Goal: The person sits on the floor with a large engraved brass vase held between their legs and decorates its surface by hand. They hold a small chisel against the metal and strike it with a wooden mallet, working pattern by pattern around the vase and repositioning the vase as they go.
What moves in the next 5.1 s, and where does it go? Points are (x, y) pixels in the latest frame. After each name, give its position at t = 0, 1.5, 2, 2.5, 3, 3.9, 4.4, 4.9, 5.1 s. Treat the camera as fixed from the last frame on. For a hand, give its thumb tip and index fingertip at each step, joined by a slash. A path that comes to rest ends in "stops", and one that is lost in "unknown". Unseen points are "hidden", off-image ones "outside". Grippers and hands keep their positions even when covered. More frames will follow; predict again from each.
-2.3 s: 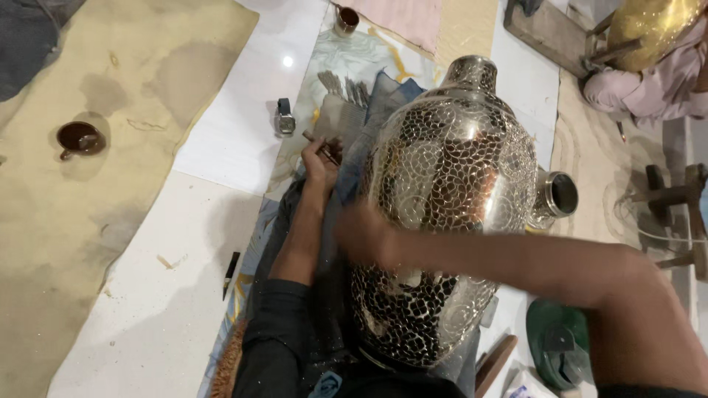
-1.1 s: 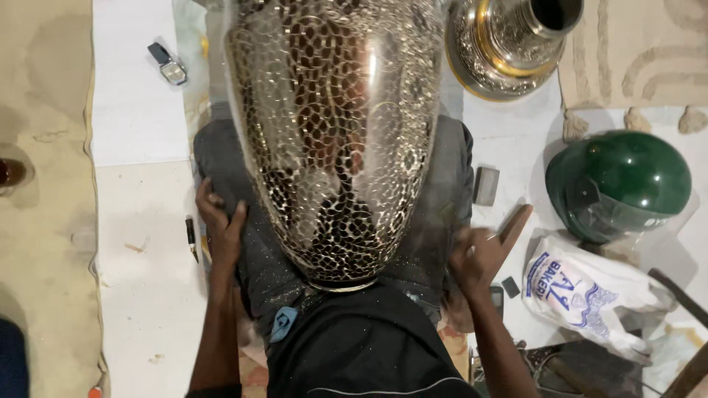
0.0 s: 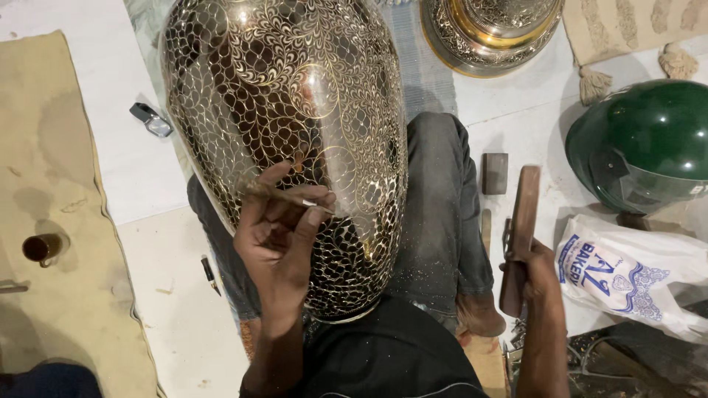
small metal chisel: (285, 197) (317, 224) (318, 234) hidden hidden hidden hidden hidden hidden
wooden stick mallet: (520, 240) (414, 197) (332, 206) (240, 254) (232, 244) (227, 241) (220, 248) (266, 241) (231, 250)
left hand: (315, 206)/(286, 166) (310, 229)/(289, 200) (305, 237)/(291, 220) (303, 245)/(305, 251) (305, 242)/(303, 249) (305, 242)/(300, 249) (298, 249)/(301, 262) stops
right hand: (508, 246)/(510, 229) (408, 263)/(416, 251) (432, 244)/(416, 210) (446, 261)/(422, 199) (418, 234)/(398, 196) (368, 214)/(374, 188) (360, 236)/(351, 200) (379, 216)/(368, 195) (372, 224)/(369, 201)

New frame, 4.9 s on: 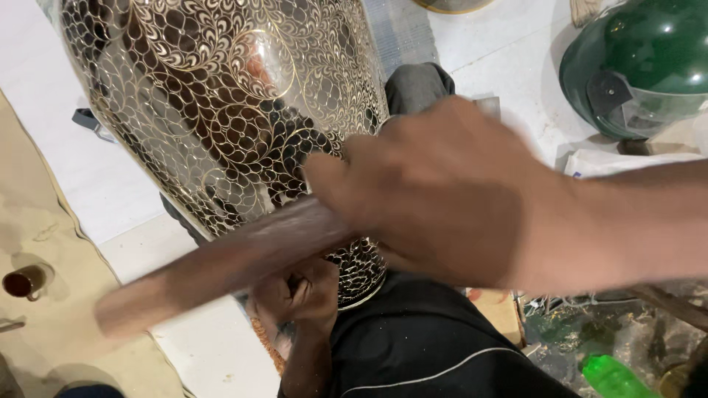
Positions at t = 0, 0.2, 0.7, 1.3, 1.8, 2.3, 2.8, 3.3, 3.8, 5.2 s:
wooden stick mallet: (243, 260) (205, 276) (190, 275) (234, 246) (233, 241) (232, 241) (246, 251) (209, 176) (176, 294) (273, 204)
left hand: (291, 242)/(295, 253) (292, 243)/(295, 253) (292, 244)/(295, 252) (294, 241)/(295, 247) (284, 232)/(280, 239) (292, 241)/(292, 246) (287, 238)/(276, 231) (302, 238)/(266, 235) (287, 238)/(254, 241) (281, 224)/(284, 230)
right hand: (367, 205)/(351, 184) (361, 213)/(354, 189) (350, 198)/(348, 176) (356, 177)/(377, 166) (373, 178)/(382, 163) (376, 189)/(383, 167) (391, 209)/(371, 173) (380, 200)/(357, 169) (365, 219)/(355, 186) (456, 189)/(427, 146)

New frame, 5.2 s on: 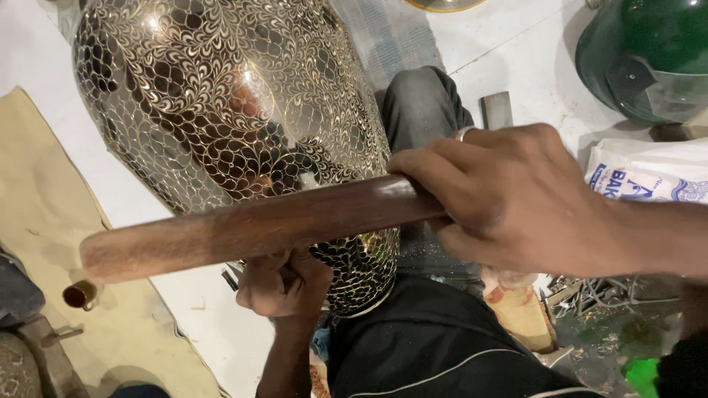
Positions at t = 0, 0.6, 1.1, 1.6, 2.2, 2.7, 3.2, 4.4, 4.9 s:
wooden stick mallet: (271, 223) (255, 231) (189, 237) (202, 237) (190, 215) (194, 212) (300, 94) (186, 297) (198, 286)
left hand: (290, 237)/(293, 242) (288, 244)/(290, 255) (281, 242)/(286, 241) (285, 248)/(289, 236) (291, 248)/(287, 233) (288, 245)/(294, 222) (300, 221)/(268, 210) (303, 242)/(295, 256) (312, 241)/(302, 258)
right hand: (449, 198)/(416, 158) (393, 217)/(367, 169) (395, 205)/(374, 180) (418, 197)/(400, 181) (378, 197)/(366, 177) (411, 190)/(392, 172) (379, 200)/(379, 176) (297, 229)/(329, 218) (273, 203)/(327, 207)

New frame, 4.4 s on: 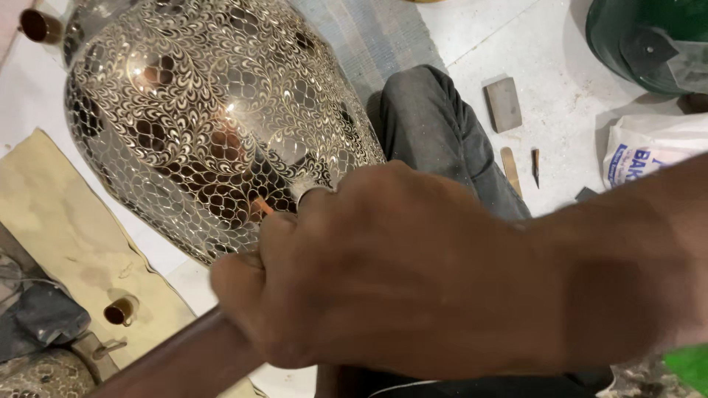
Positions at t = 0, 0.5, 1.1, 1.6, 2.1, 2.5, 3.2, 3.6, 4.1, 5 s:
wooden stick mallet: (183, 363) (190, 354) (194, 323) (183, 327) (202, 305) (227, 281) (201, 253) (255, 168) (249, 237) (190, 191)
left hand: (311, 258)/(304, 272) (320, 256)/(312, 272) (320, 249)/(312, 268) (312, 247)/(304, 270) (314, 249)/(278, 252) (299, 253)/(292, 242) (292, 236)/(286, 246) (306, 223)/(308, 211) stops
right hand: (287, 275)/(315, 265) (260, 256)/(310, 257) (302, 298)/(331, 240) (316, 229)/(343, 220) (322, 245)/(341, 217) (335, 218)/(348, 201) (415, 218)/(392, 187) (416, 209)/(384, 173) (414, 201)/(382, 163) (425, 208)/(399, 169)

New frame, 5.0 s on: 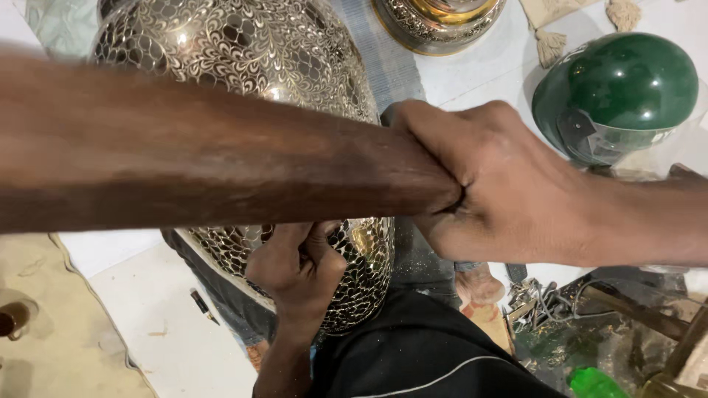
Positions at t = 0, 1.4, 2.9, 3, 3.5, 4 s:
wooden stick mallet: (221, 155) (226, 229) (224, 186) (225, 191) (244, 200) (219, 193)
left hand: (314, 217)/(318, 207) (296, 232)/(298, 218) (296, 227)/(306, 216) (296, 227)/(307, 212) (298, 224)/(310, 211) (300, 236)/(313, 215)
right hand: (451, 204)/(437, 165) (435, 225)/(415, 184) (405, 192)/(394, 151) (411, 187)/(389, 143) (429, 195)/(417, 170) (441, 194)/(427, 172)

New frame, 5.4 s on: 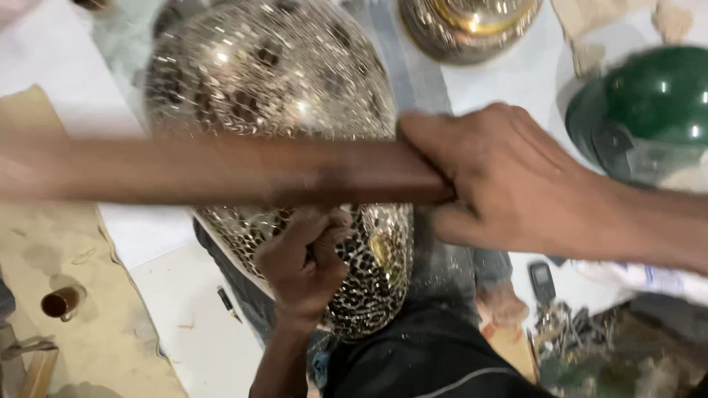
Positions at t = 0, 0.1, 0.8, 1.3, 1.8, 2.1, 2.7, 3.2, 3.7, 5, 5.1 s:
small metal chisel: (329, 219) (332, 216) (354, 196) (346, 199) (346, 209) (317, 203) (349, 198) (349, 199) (355, 198) (360, 207) (368, 203)
wooden stick mallet: (227, 171) (284, 198) (302, 116) (266, 111) (314, 172) (426, 114) (433, 79) (344, 151) (363, 143) (387, 169) (426, 135)
left hand: (326, 221)/(336, 211) (325, 221)/(337, 210) (343, 215)/(358, 193) (329, 224)/(350, 198) (323, 228)/(348, 197) (312, 225)/(319, 191) (319, 214)/(348, 187) (321, 227)/(340, 194) (327, 222)/(348, 193) (327, 217)/(366, 192) (326, 212)/(364, 187)
right hand: (453, 203)/(445, 174) (452, 205)/(442, 172) (450, 192)/(444, 159) (456, 190)/(438, 166) (469, 193)/(452, 165) (411, 209)/(416, 196) (443, 190)/(457, 179) (466, 196)/(453, 166) (458, 196)/(453, 172) (464, 219)/(458, 202) (469, 217)/(461, 197)

